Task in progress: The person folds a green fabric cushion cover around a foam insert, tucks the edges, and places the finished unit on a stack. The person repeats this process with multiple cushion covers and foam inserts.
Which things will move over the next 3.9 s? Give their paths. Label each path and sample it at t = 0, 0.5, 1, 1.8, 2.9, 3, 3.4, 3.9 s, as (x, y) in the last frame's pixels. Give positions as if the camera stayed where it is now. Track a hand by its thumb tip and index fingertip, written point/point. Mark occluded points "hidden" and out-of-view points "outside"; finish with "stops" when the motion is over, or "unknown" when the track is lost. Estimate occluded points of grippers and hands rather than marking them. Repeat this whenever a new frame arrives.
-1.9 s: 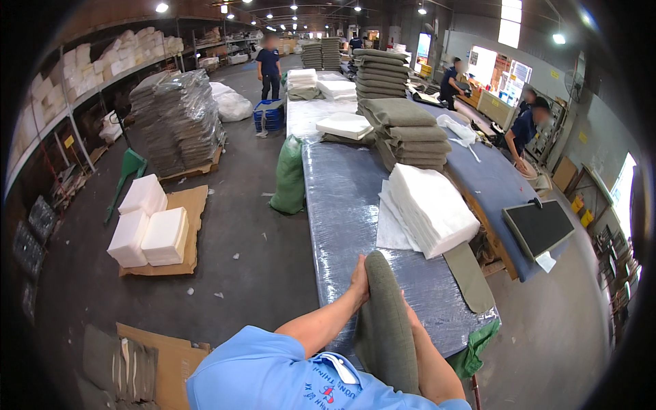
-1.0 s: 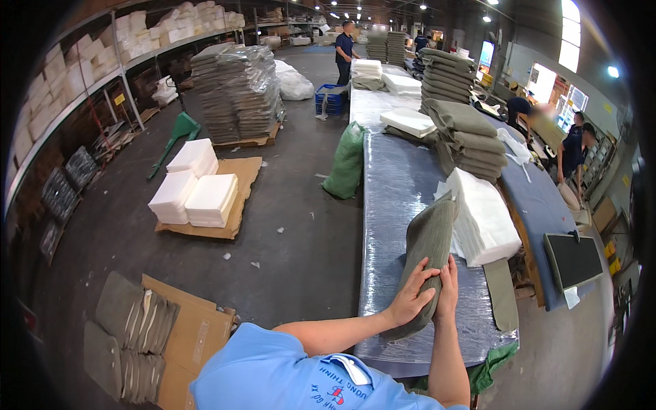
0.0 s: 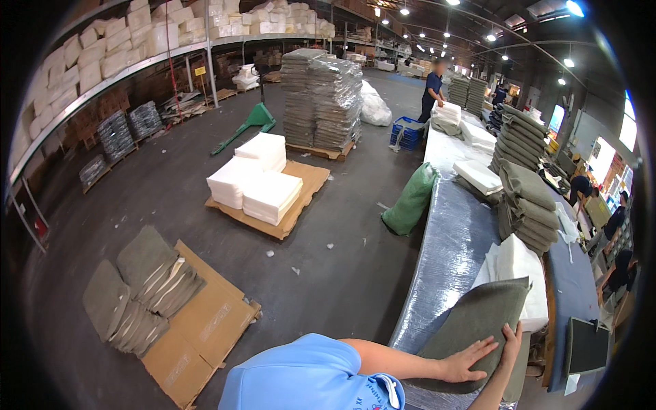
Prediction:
olive green fabric cushion: (474, 330) (472, 348) (479, 344) (489, 338) (488, 308) (496, 309) (499, 312) (500, 318)
left hand: (482, 375)/(496, 340) (369, 377)/(394, 367) (417, 361)/(448, 353) (452, 355)/(483, 333) (500, 310)/(511, 309) (511, 295)/(521, 298) (520, 290)/(530, 288) (519, 300)/(527, 300)
right hand: (507, 323)/(516, 315) (503, 354)/(520, 349) (495, 345)/(521, 345) (535, 334)/(545, 339) (511, 315)/(515, 308) (513, 311)/(520, 304) (518, 308)/(529, 307) (515, 318)/(526, 313)

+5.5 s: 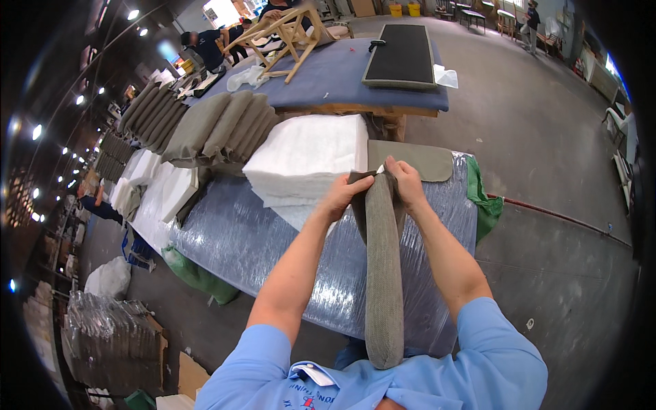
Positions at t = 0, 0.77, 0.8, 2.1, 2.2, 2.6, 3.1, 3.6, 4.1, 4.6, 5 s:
olive green fabric cushion: (383, 264) (384, 273) (385, 273) (390, 266) (390, 265) (389, 259) (390, 264) (401, 278) (392, 260) (392, 263) (386, 259)
left hand: (372, 173)/(376, 176) (379, 173)/(383, 187) (377, 174)/(381, 187) (351, 153)/(355, 166) (349, 153)/(353, 165) (353, 147)/(361, 164) (360, 146)/(364, 167) (409, 187)/(383, 183) (356, 176)/(356, 179) (342, 161)/(348, 172) (342, 155)/(351, 168)
right hand: (393, 157)/(389, 171) (376, 154)/(385, 162) (374, 154)/(383, 161) (380, 167)/(369, 175) (375, 166)/(363, 175) (378, 168)/(367, 174) (384, 167)/(377, 175) (382, 147)/(399, 166) (372, 148)/(372, 161) (372, 168)/(367, 175) (369, 171)/(366, 175)

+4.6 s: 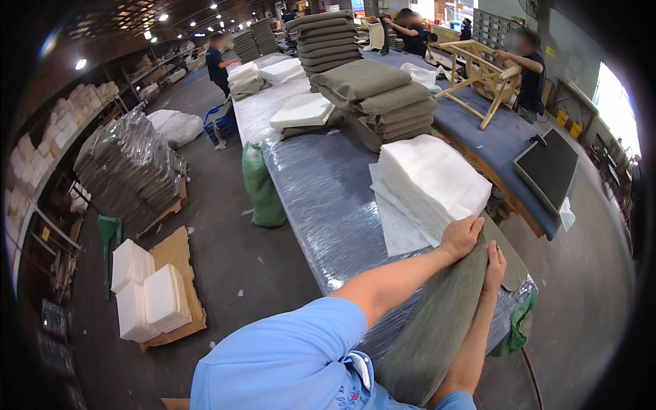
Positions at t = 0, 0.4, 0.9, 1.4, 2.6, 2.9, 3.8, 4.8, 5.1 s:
olive green fabric cushion: (443, 320) (441, 313) (444, 315) (444, 313) (417, 321) (405, 305) (454, 267) (469, 280) (456, 279)
left hand: (480, 217)/(475, 228) (481, 212)/(475, 226) (491, 238)/(487, 243) (481, 230)/(482, 240) (398, 227)/(395, 239) (376, 218)/(381, 228) (404, 234)/(407, 241) (415, 271)/(419, 272) (390, 273)/(395, 272)
right hand: (492, 241)/(485, 243) (486, 241)/(481, 241) (497, 243)/(491, 242) (496, 239)/(493, 240) (445, 381)/(439, 377) (456, 369)/(445, 364) (530, 251)/(544, 249) (531, 256)/(561, 256) (522, 263)/(557, 261)

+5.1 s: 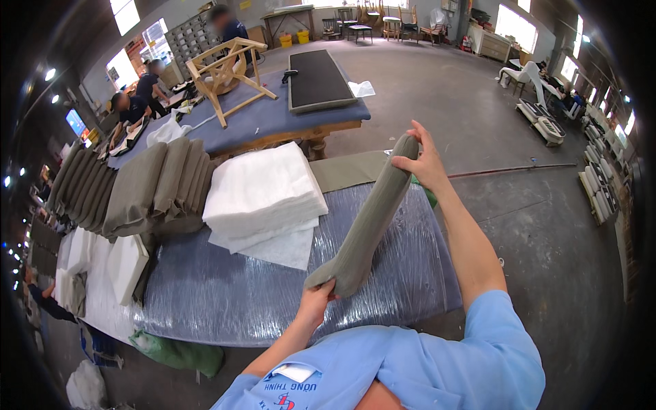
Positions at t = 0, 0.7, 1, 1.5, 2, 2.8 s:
olive green fabric cushion: (371, 220) (338, 268) (370, 309) (410, 312) (419, 317) (442, 311)
left hand: (332, 277)/(332, 271) (267, 295)/(278, 288) (310, 337)/(319, 328) (357, 335)/(366, 329) (380, 341)/(387, 333) (403, 349)/(403, 342)
right hand: (394, 157)/(411, 124) (372, 265)/(359, 232) (399, 312)/(375, 290) (441, 319)/(429, 301) (456, 320)/(441, 305) (398, 349)/(396, 339)

